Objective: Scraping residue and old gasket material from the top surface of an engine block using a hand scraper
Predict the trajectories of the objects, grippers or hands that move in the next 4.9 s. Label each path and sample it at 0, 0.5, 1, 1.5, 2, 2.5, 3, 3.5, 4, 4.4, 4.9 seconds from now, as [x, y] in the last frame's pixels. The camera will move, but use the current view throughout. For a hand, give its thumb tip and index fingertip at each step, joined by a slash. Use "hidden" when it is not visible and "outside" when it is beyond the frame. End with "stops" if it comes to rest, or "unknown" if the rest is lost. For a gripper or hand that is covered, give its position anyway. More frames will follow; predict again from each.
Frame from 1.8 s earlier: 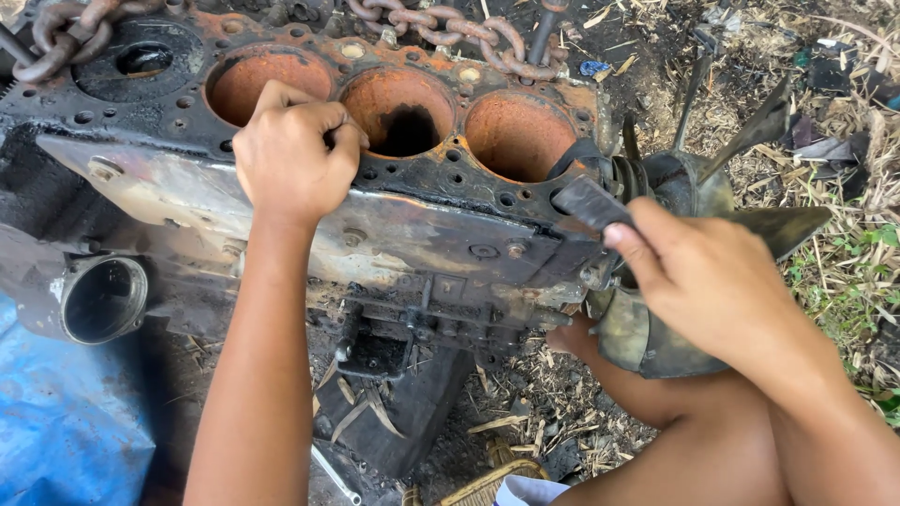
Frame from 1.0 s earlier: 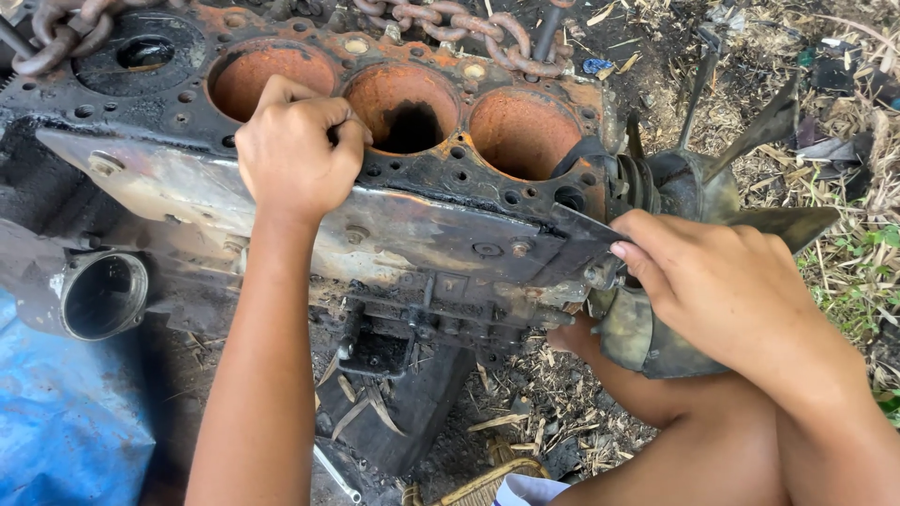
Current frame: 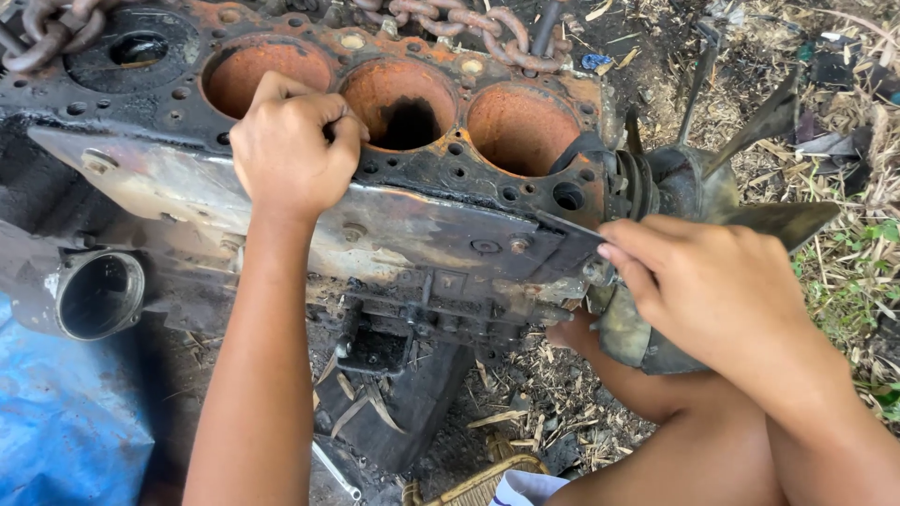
metal hand scraper with worn yellow handle: [595, 236] [613, 245] [598, 239] [590, 234] [593, 235] [591, 252] [587, 268] [577, 285] [608, 228] [598, 222] [585, 217]
right hand: [627, 246]/[619, 246] [648, 261]/[655, 277] [621, 256]/[613, 251] [611, 246]/[625, 269] [596, 242]/[606, 273] [585, 250]/[592, 290] [578, 255]/[570, 294] [571, 258]/[556, 294] [607, 239]/[620, 267] [613, 231]/[623, 230] [601, 220]/[613, 223]

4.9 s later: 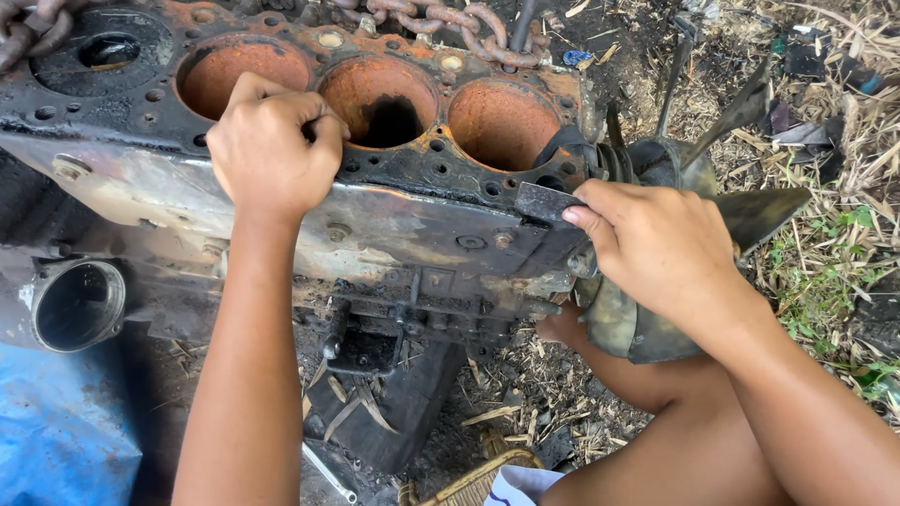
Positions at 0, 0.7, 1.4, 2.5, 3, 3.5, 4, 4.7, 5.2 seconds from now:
right hand: [584, 211]/[595, 214] [572, 211]/[562, 211] [564, 206]/[575, 240] [572, 206]/[577, 207] [570, 214]/[574, 224] [577, 212]/[584, 212] [578, 214]/[586, 215] [565, 212]/[563, 217] [572, 213]/[576, 209]

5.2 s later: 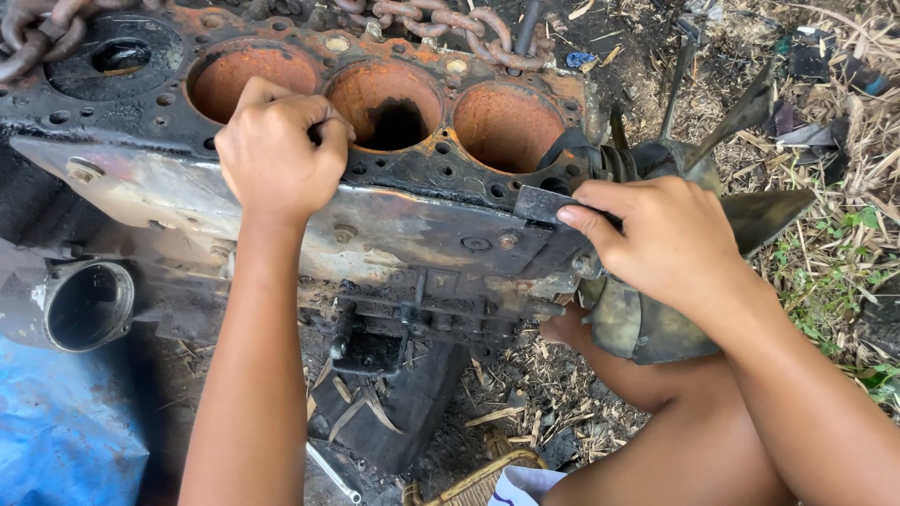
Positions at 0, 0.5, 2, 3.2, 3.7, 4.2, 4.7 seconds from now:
metal hand scraper with worn yellow handle: [568, 209] [562, 210] [570, 205] [600, 255] [596, 245] stops
right hand: [576, 212]/[579, 208] [571, 214]/[579, 220] [578, 205]/[584, 208] [598, 259]/[615, 271] [594, 253]/[604, 270] [587, 252]/[597, 264] [597, 257]/[591, 257]

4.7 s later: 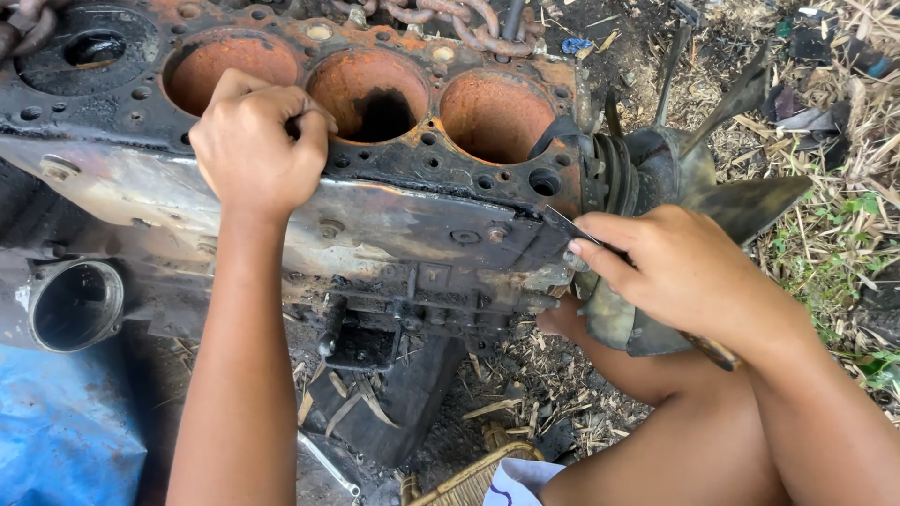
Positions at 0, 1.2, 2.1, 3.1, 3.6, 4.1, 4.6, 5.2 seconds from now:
metal hand scraper with worn yellow handle: [588, 238] [590, 237] [588, 233] [572, 223] [565, 218] [556, 216] [551, 218] [543, 211]
left hand: [306, 112]/[310, 113] [305, 115]/[307, 115] [308, 117]/[313, 120] [312, 118]/[317, 115] [311, 118]/[318, 116] [316, 117]/[324, 121] [326, 122]/[330, 127] [323, 121]/[329, 130]
right hand: [588, 251]/[582, 251] [580, 241]/[591, 278] [577, 239]/[587, 269] [566, 235]/[573, 246] [558, 225]/[564, 227] [551, 223]/[559, 231] [545, 227]/[550, 238] [540, 219]/[554, 225]

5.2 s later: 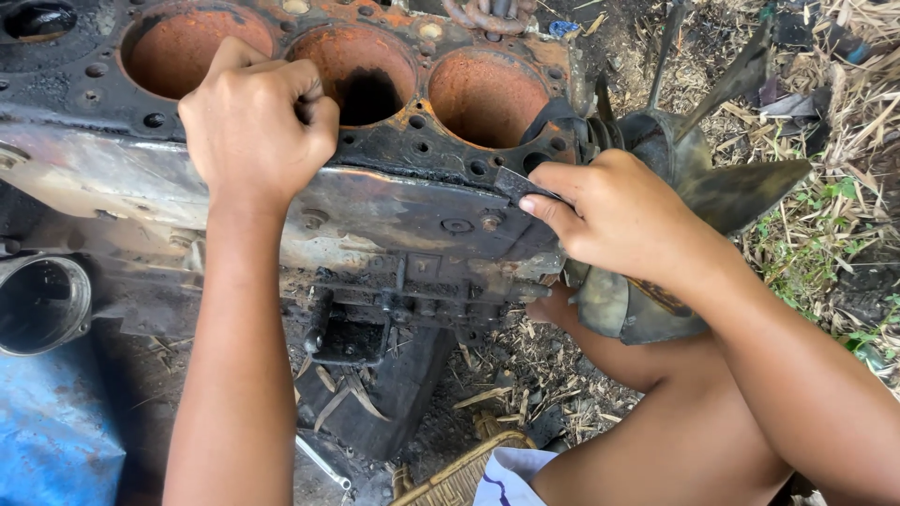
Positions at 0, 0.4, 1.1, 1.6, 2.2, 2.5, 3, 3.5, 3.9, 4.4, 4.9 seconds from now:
metal hand scraper with worn yellow handle: [544, 195] [536, 187] [565, 189] [534, 177] [525, 176] [570, 133] [550, 193] [562, 137] [544, 181] [560, 192] [561, 215]
left hand: [303, 99]/[310, 109] [306, 102]/[309, 106] [302, 105]/[305, 106] [295, 102]/[302, 99] [296, 104]/[305, 105] [297, 106]/[305, 104] [298, 107]/[303, 105] [289, 109]/[298, 104] [288, 107]/[298, 104] [271, 112]/[298, 114] [249, 336]/[255, 254]
right hand: [540, 204]/[556, 210] [534, 199]/[559, 206] [583, 198]/[597, 202] [559, 178]/[575, 179] [536, 173]/[536, 178] [589, 128]/[586, 125] [557, 195]/[557, 193] [571, 131]/[578, 144] [560, 188]/[560, 174] [573, 231]/[547, 165] [562, 236]/[529, 183]

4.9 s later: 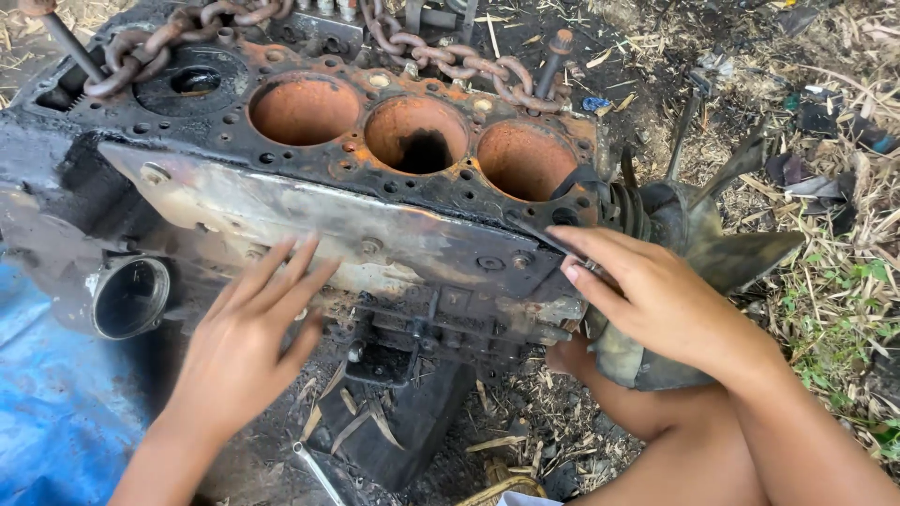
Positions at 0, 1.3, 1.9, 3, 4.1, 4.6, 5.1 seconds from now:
metal hand scraper with worn yellow handle: [577, 256] [517, 210] [535, 207] [550, 215] [536, 214] [551, 217] [539, 214]
left hand: [311, 323]/[330, 257] [354, 183]/[345, 134] [357, 159]/[328, 148] [344, 154]/[329, 145] stops
right hand: [576, 272]/[552, 228] [545, 234]/[502, 206] [550, 218]/[527, 188] [574, 233]/[541, 212] [560, 228]/[523, 210] [569, 226]/[547, 215] [558, 232]/[531, 211]

